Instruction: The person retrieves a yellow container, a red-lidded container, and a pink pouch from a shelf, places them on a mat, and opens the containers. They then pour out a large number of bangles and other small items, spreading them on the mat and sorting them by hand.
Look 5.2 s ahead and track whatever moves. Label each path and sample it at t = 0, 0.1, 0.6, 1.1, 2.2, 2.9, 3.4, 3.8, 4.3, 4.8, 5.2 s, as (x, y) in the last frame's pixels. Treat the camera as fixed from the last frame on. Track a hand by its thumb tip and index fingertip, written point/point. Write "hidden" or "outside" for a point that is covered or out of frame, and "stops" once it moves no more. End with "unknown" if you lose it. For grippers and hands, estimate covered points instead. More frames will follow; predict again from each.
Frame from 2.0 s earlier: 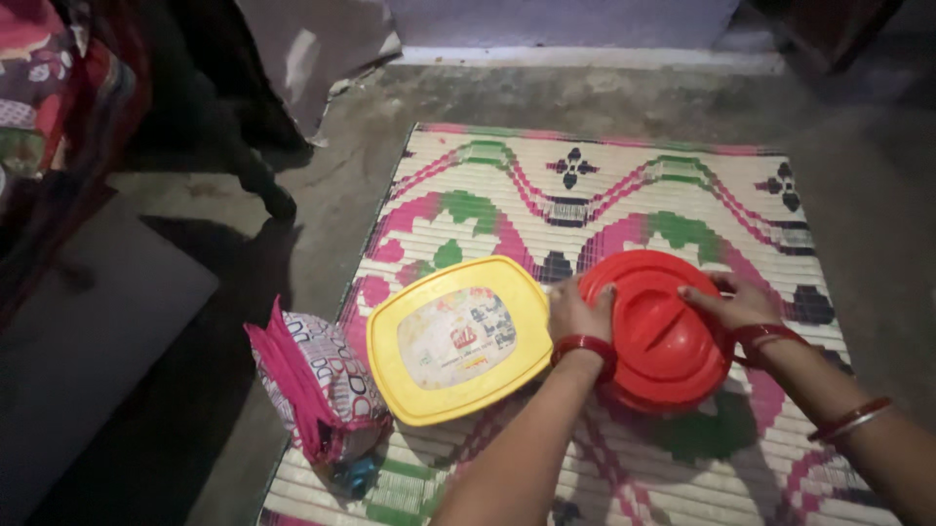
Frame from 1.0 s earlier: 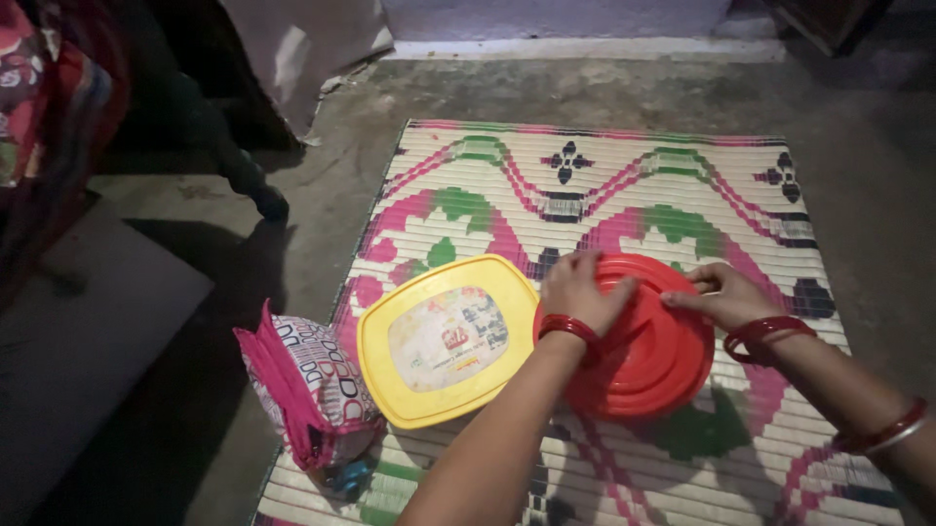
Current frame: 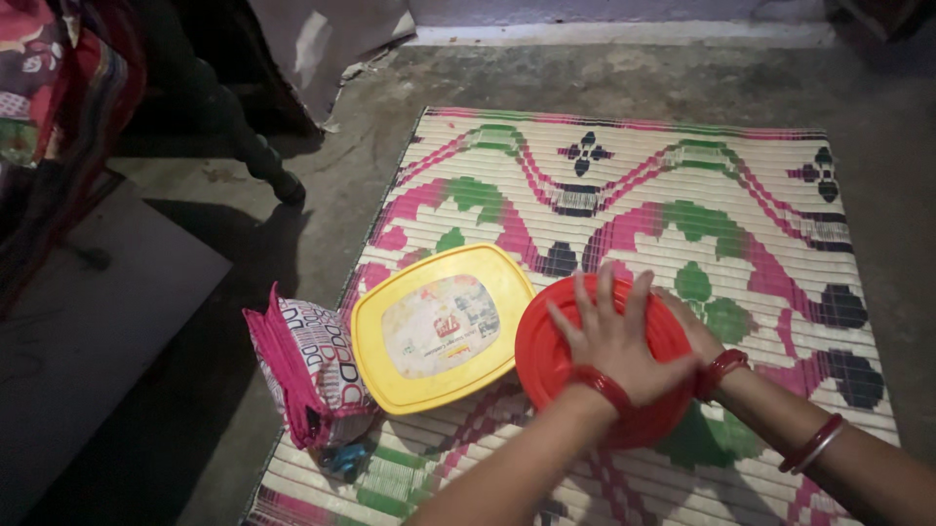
round red lid: (603, 359) (601, 356) (591, 309) (579, 287) (577, 277) (567, 275) (479, 246) (453, 277) (463, 287) stops
clear round plastic container: (603, 374) (601, 373) (604, 335) (598, 318) (604, 312) (596, 316) (577, 292) (595, 287) (651, 299) (611, 321) (603, 316)
pile of colorful bangles: hidden hidden hidden hidden hidden hidden (565, 282) (578, 274) (640, 307) (612, 323) (606, 320)
left hand: (695, 367)/(643, 274) (697, 388)/(640, 283) (656, 320)/(648, 241) (662, 318)/(624, 248) (649, 294)/(608, 238) (640, 294)/(635, 248) (444, 228)/(426, 202) (382, 302)/(375, 295) (459, 322)/(423, 298) (607, 371)/(568, 295) (608, 371)/(563, 292)
right hand: (664, 302)/(646, 288) (662, 289)/(639, 283) (664, 292)/(659, 270) (641, 295)/(651, 253) (594, 350)/(632, 251) (590, 336)/(632, 252) (587, 352)/(647, 247) (631, 274)/(653, 247) (727, 301)/(724, 271) (675, 307)/(672, 274) (674, 300)/(671, 256)

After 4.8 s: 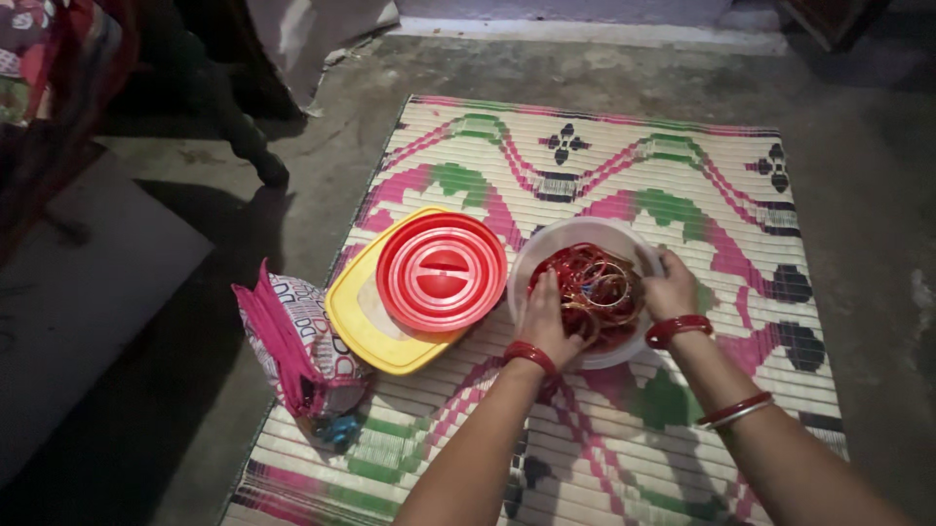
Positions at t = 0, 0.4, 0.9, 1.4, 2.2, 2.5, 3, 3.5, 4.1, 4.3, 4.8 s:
clear round plastic container: (586, 292) (579, 285) (584, 274) (626, 264) (684, 257) (695, 257) (692, 264) (659, 257) (689, 277) (713, 285) (779, 294)
pile of colorful bangles: (588, 294) (580, 285) (580, 271) (618, 256) (600, 268) (604, 270) (596, 275) (570, 290) (570, 309) (581, 316) (612, 319)
left hand: (583, 338)/(548, 267) (583, 337)/(543, 264) (582, 319)/(550, 253) (588, 309)/(550, 274) (668, 300)/(652, 277) (700, 288)/(680, 281) (653, 303)/(654, 297) (602, 296)/(611, 293) (636, 332)/(634, 312) (656, 336)/(649, 310) (723, 341)/(715, 313)
right hand: (645, 279)/(642, 249) (644, 270)/(642, 230) (644, 265)/(647, 221) (690, 251)/(688, 222) (688, 257)/(690, 237) (696, 270)/(767, 269) (722, 270)/(784, 294) (697, 260)/(745, 265) (739, 258)/(784, 263) (765, 262)/(815, 267) (864, 283)/(901, 293)

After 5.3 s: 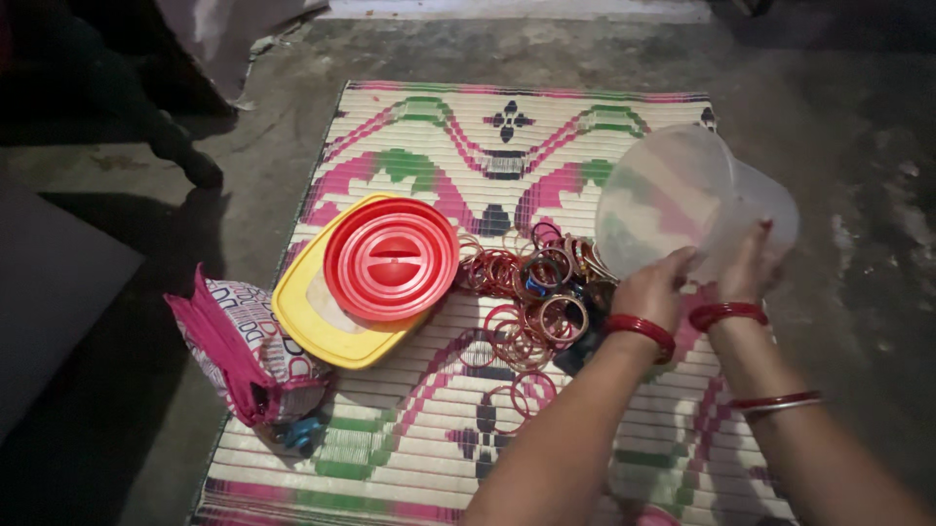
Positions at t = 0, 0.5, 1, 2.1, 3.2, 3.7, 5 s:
round red lid: (390, 259) (390, 259) (390, 259) (390, 259) (390, 259) (390, 259) (524, 209)
clear round plastic container: (695, 209) (698, 195) (736, 222) (678, 216) stops
pile of colorful bangles: (541, 297) (541, 297) (541, 297) (522, 248) (541, 267) (541, 275) (523, 290)
left hand: (673, 274)/(696, 248) (634, 265)/(668, 227) (554, 283)/(545, 257) (521, 327)/(518, 281) (549, 277)/(547, 262) (491, 306)/(493, 281) (461, 291)/(479, 263)
right hand: (774, 217)/(782, 231) (701, 247)/(726, 240) (719, 250)/(713, 255) (524, 288)/(517, 260) (543, 300)/(549, 269) (529, 327)/(535, 296) (547, 242)/(544, 242)

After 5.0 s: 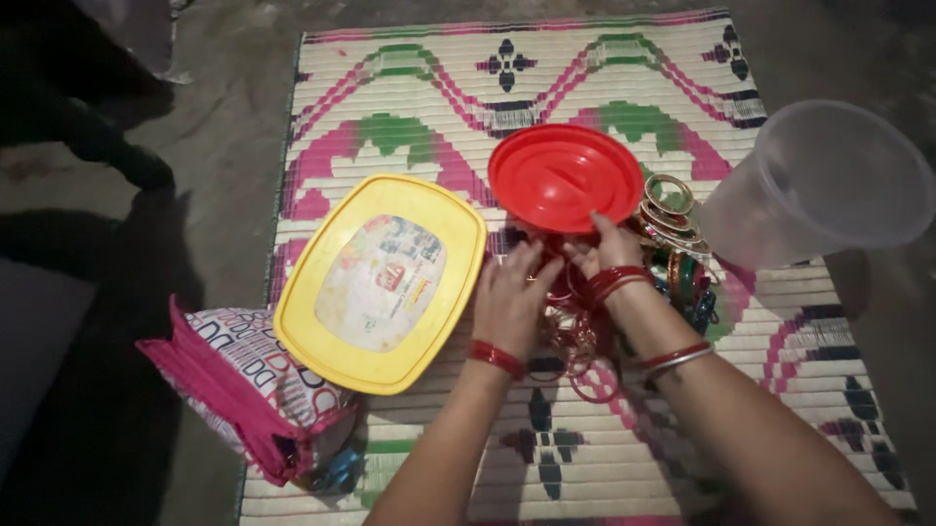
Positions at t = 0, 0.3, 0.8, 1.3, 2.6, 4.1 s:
round red lid: (565, 178) (569, 181) (533, 137) stops
yellow lid with label: (382, 283) (382, 283) (382, 283) (382, 283) (416, 270) (249, 108)
yellow plastic container: (388, 294) (388, 294) (388, 294) (388, 294) (423, 281) (448, 254)
pile of colorful bangles: (611, 285) (610, 287) (619, 285) (604, 284) (567, 274) (567, 274)
left hand: (538, 297)/(555, 262) (539, 331)/(558, 311) (544, 345)/(525, 294) (554, 346)/(542, 302) (389, 262)/(313, 248) (263, 212)/(231, 169)
right hand: (599, 214)/(591, 213) (596, 210)/(594, 213) (542, 272)/(544, 240) (594, 292)/(590, 255) (485, 266)/(489, 257) (490, 259)/(502, 232)

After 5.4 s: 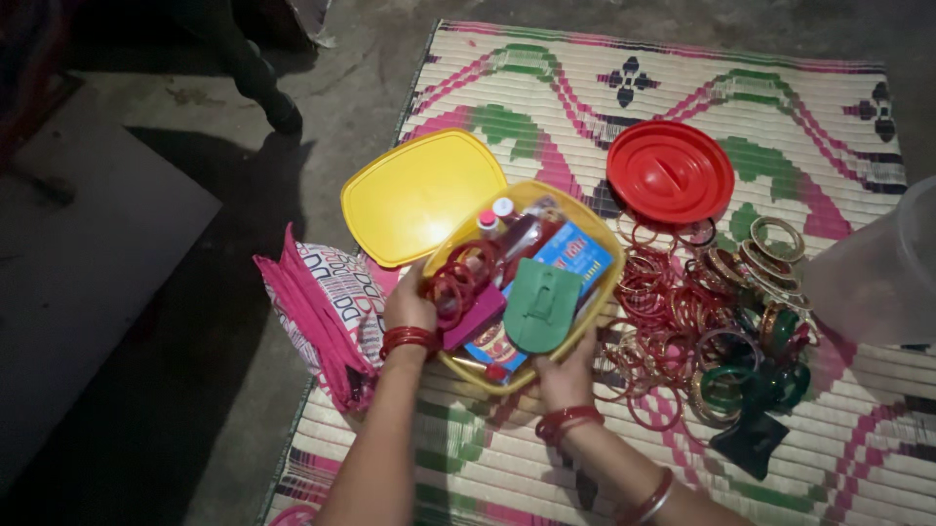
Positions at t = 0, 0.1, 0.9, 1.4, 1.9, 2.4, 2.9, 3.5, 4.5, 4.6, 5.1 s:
yellow plastic container: (519, 288) (529, 291) (542, 300) (539, 281) (538, 270) (538, 270) (538, 265) (525, 273) stops
pile of colorful bangles: (702, 321) (702, 321) (702, 321) (702, 321) (702, 321) (702, 321) (702, 321) (702, 321) (741, 330) (743, 331) (732, 330)
left hand: (417, 294)/(424, 257) (424, 296)/(432, 257) (461, 336)/(449, 295) (452, 317)/(442, 274) (450, 302)/(443, 262) (452, 301)/(443, 262) (515, 312)/(508, 270) (562, 331)/(545, 293) (638, 377)/(642, 339) (637, 377)/(637, 338) (612, 373)/(608, 344)
right hand: (536, 354)/(587, 312) (544, 360)/(602, 322) (595, 314)/(634, 275) (581, 302)/(615, 263) (576, 289)/(604, 250) (577, 292)/(602, 253) (575, 299)/(605, 260) (567, 318)/(629, 291) (651, 351)/(675, 323) (658, 347)/(674, 321) (719, 341)/(722, 318)

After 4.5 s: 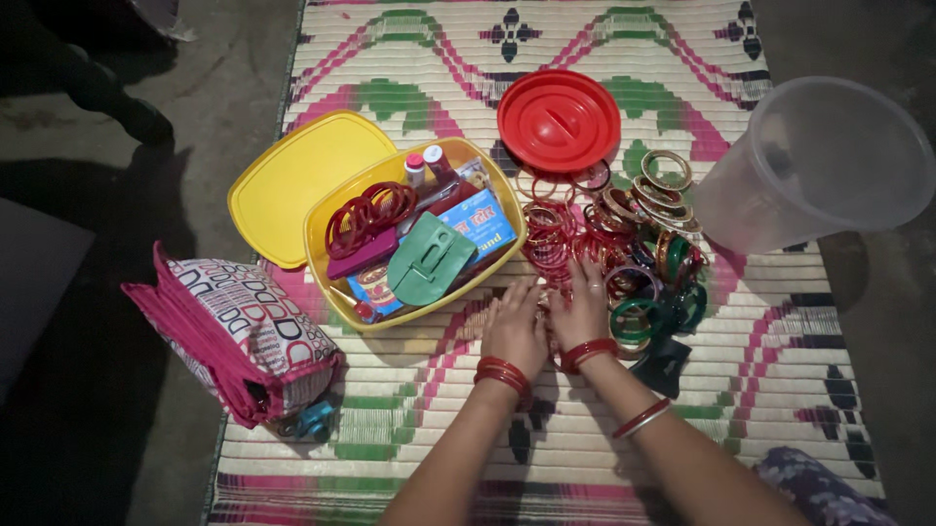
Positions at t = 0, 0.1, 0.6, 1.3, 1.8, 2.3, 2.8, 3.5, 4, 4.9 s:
thin gold-red bangle: hidden hidden hidden hidden hidden (540, 263) (534, 272) (528, 283) (521, 285) (514, 257)
left hand: (538, 322)/(537, 284) (538, 321)/(533, 284) (520, 321)/(514, 294) (559, 311)/(554, 284) (552, 303)/(548, 282) (548, 265)/(554, 253) (544, 279)/(551, 268) (533, 292)/(539, 279) (526, 296)/(534, 282) (505, 276)/(511, 247)
right hand: (555, 292)/(572, 261) (561, 287)/(571, 259) (613, 270)/(613, 247) (651, 263)/(662, 258) (603, 253)/(612, 254) (559, 286)/(560, 274) (634, 287)/(643, 261) (638, 277)/(634, 262) (599, 309)/(613, 267) (524, 252)/(517, 248)

